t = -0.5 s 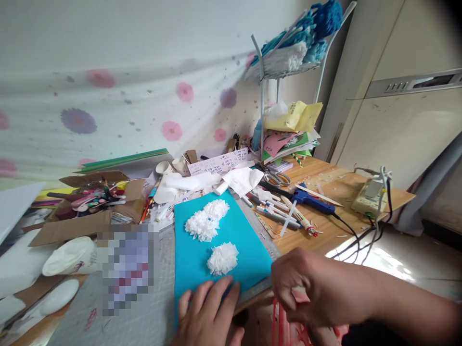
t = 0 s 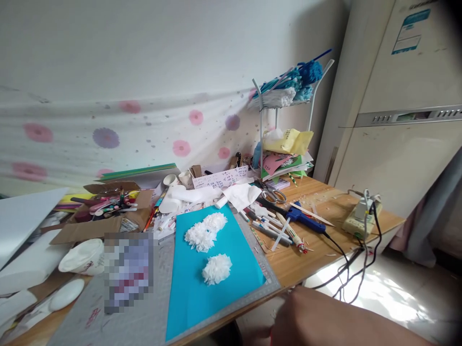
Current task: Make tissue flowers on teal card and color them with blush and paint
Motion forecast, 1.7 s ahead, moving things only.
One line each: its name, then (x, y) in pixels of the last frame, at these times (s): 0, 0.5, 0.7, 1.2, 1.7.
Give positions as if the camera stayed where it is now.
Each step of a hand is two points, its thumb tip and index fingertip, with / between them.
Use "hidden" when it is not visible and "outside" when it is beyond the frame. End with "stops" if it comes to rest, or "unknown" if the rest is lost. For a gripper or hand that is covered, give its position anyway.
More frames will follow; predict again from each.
right hand: outside (262, 301)/(256, 289) (262, 299)/(255, 289) (250, 279)/(241, 261) (234, 248)/(230, 234)

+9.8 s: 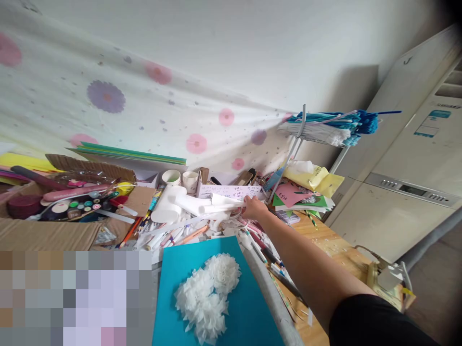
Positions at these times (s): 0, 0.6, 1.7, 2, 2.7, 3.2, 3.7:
clear four-color blush palette: hidden (262, 251) (233, 294) (219, 281) (192, 260) stops
right hand: (242, 210)/(244, 205) (260, 235)/(263, 233) (242, 307)/(230, 280) (255, 242)/(251, 238) (293, 222)/(293, 219) (285, 234)/(285, 230) (289, 241)/(289, 236)

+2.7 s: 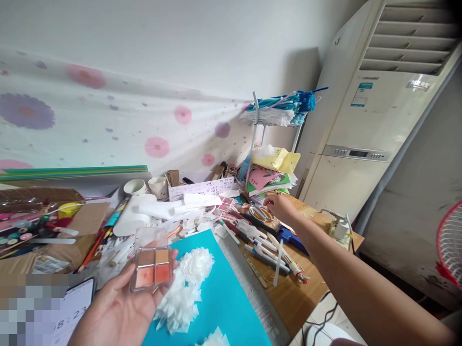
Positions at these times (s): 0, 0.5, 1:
right hand: (262, 205)/(262, 202) (258, 217)/(259, 214) (263, 223)/(264, 218)

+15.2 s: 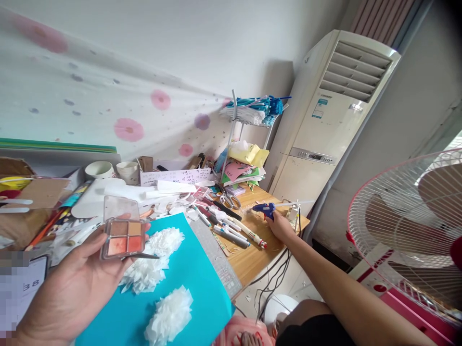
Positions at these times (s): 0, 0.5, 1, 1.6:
small dark makeup brush: (144, 256) (144, 256) (151, 268) (151, 270)
right hand: (265, 219)/(267, 215) (272, 219)/(273, 216) (254, 242)/(256, 243) (236, 247)/(240, 245)

